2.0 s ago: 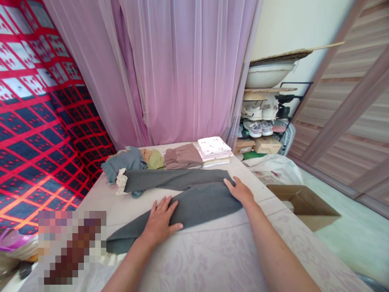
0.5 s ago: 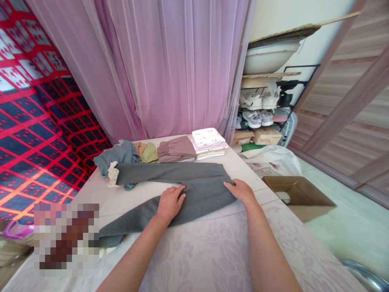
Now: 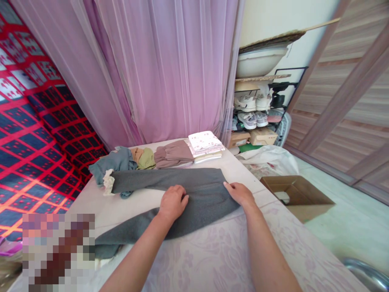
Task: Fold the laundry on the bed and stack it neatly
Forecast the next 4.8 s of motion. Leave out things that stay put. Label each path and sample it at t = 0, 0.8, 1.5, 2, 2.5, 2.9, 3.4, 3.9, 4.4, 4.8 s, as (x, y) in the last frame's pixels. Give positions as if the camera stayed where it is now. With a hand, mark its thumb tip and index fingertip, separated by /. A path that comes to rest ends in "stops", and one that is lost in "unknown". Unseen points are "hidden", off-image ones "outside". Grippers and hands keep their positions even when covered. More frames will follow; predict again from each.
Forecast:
grey leggings with lace cuffs: (191, 191) (190, 190) (189, 190) (189, 189) (184, 190) (183, 190) (184, 187) (182, 187) stops
left hand: (188, 197)/(186, 195) (184, 193)/(183, 195) (184, 191)/(179, 196) (183, 189)/(177, 196) (154, 177)/(153, 171) (149, 170)/(148, 170) (194, 198)/(195, 188) (195, 199)/(197, 188) (195, 194)/(190, 181) (164, 173)/(162, 171)
right hand: (224, 182)/(227, 191) (225, 182)/(221, 187) (225, 181)/(223, 185) (227, 178)/(226, 180) (222, 183)/(224, 183) (220, 183)/(223, 181) (221, 176)/(221, 177) (216, 167)/(220, 167) (205, 186)/(203, 176) (204, 191)/(202, 183)

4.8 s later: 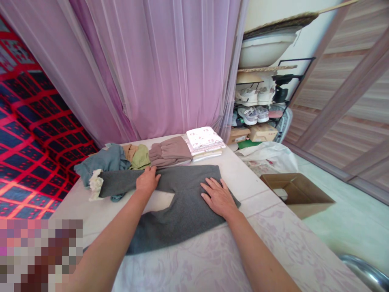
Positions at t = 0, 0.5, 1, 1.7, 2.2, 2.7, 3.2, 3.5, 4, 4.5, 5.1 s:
grey leggings with lace cuffs: (180, 191) (180, 191) (177, 195) (173, 197) (171, 196) (165, 198) (174, 207) (177, 206) (181, 204) (186, 201) (184, 201)
left hand: (159, 174)/(157, 171) (162, 179)/(162, 173) (172, 200)/(177, 196) (135, 224)/(147, 220) (122, 213)/(123, 199) (106, 206)/(111, 200) (104, 227)/(117, 226) (108, 198)/(112, 194) (105, 183)/(106, 183) unknown
right hand: (203, 194)/(200, 185) (202, 194)/(200, 185) (210, 189)/(206, 183) (216, 201)/(214, 200) (214, 208)/(214, 197) (221, 199)/(221, 199) (235, 198)/(242, 204) (241, 192)/(242, 195) (224, 175)/(233, 178) (225, 172)/(231, 173) (226, 172)/(231, 166)

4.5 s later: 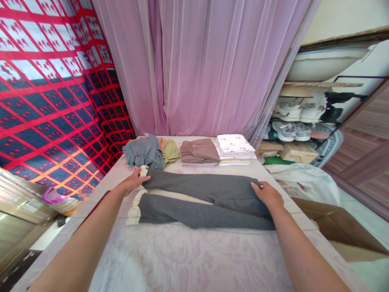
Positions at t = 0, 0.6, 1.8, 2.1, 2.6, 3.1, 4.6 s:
crumpled blue garment: (143, 151) (144, 150) (152, 146) stops
right hand: (253, 182)/(258, 185) (255, 182)/(261, 177) (233, 190)/(234, 185) (233, 190)/(234, 185) (230, 188)/(231, 181) (227, 185)/(226, 177) (223, 201)/(221, 206)

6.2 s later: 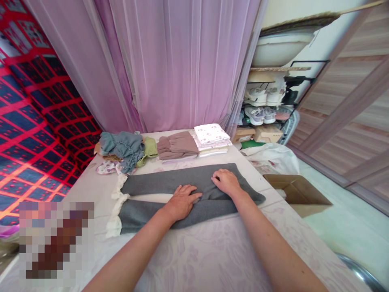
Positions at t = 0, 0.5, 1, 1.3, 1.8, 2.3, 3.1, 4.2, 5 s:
grey leggings with lace cuffs: (190, 191) (191, 192) (190, 190) (191, 178) (188, 179) (188, 187) (188, 187) (187, 191) (186, 192)
left hand: (189, 202)/(202, 195) (178, 208)/(180, 201) (148, 196)/(148, 196) (150, 173)/(155, 166) (150, 192)/(154, 189) (163, 207)/(168, 199) (200, 204)/(197, 205) (132, 177)/(124, 176) (117, 188)/(112, 183)
right hand: (213, 178)/(213, 180) (237, 192)/(235, 192) (243, 188)/(240, 187) (237, 162)/(236, 156) (243, 176)/(242, 173) (242, 176)/(241, 180) (243, 175)/(245, 174) (243, 181)/(247, 175) (240, 178)/(243, 174)

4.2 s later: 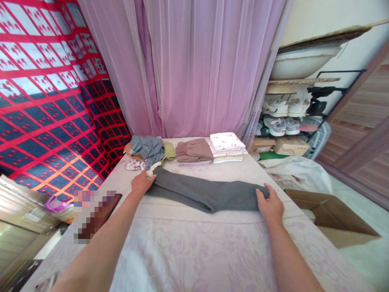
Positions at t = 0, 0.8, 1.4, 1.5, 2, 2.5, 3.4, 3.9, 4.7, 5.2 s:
left hand: (154, 174)/(147, 172) (141, 181)/(137, 177) (187, 196)/(190, 191) (190, 199)/(193, 192) (163, 196)/(167, 193) (156, 190)/(160, 188) (144, 188)/(147, 189) (142, 195)/(148, 193) (179, 209)/(180, 195) (204, 213)/(210, 206)
right hand: (258, 189)/(263, 185) (254, 186)/(259, 183) (235, 187)/(234, 179) (222, 194)/(219, 186) (204, 207)/(203, 203) (207, 201)/(204, 200) (211, 205)/(202, 202) (211, 206)/(202, 203) (210, 208)/(203, 205) (221, 212)/(213, 207)

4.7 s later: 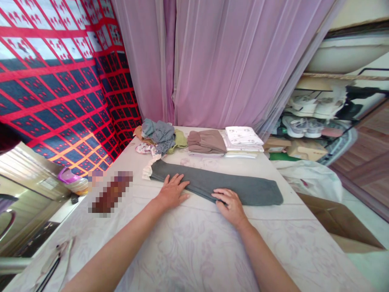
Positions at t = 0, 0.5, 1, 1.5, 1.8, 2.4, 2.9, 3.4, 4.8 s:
left hand: (188, 196)/(189, 183) (213, 204)/(219, 197) (210, 197)/(217, 191) (214, 207)/(221, 198) (218, 209)/(222, 201) stops
right hand: (220, 199)/(212, 196) (230, 204)/(222, 199) (222, 201)/(215, 198) (225, 214)/(217, 205) (246, 206)/(237, 200) (273, 184)/(270, 187) (265, 176)/(268, 173) (223, 179)/(221, 177) (222, 179)/(221, 178)

